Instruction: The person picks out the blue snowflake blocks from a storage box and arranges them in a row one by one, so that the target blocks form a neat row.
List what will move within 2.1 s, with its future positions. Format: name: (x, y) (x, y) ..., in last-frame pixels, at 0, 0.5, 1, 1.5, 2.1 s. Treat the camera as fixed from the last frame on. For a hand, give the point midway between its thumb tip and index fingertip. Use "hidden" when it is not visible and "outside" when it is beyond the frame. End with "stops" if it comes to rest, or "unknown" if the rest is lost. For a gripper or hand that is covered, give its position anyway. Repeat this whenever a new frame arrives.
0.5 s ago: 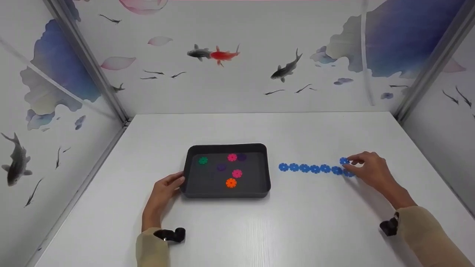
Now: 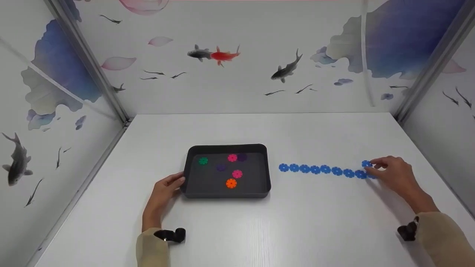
blue snowflake block: (367, 164) (379, 167) (383, 171) stops
right hand: (369, 168) (382, 170) (386, 174) stops

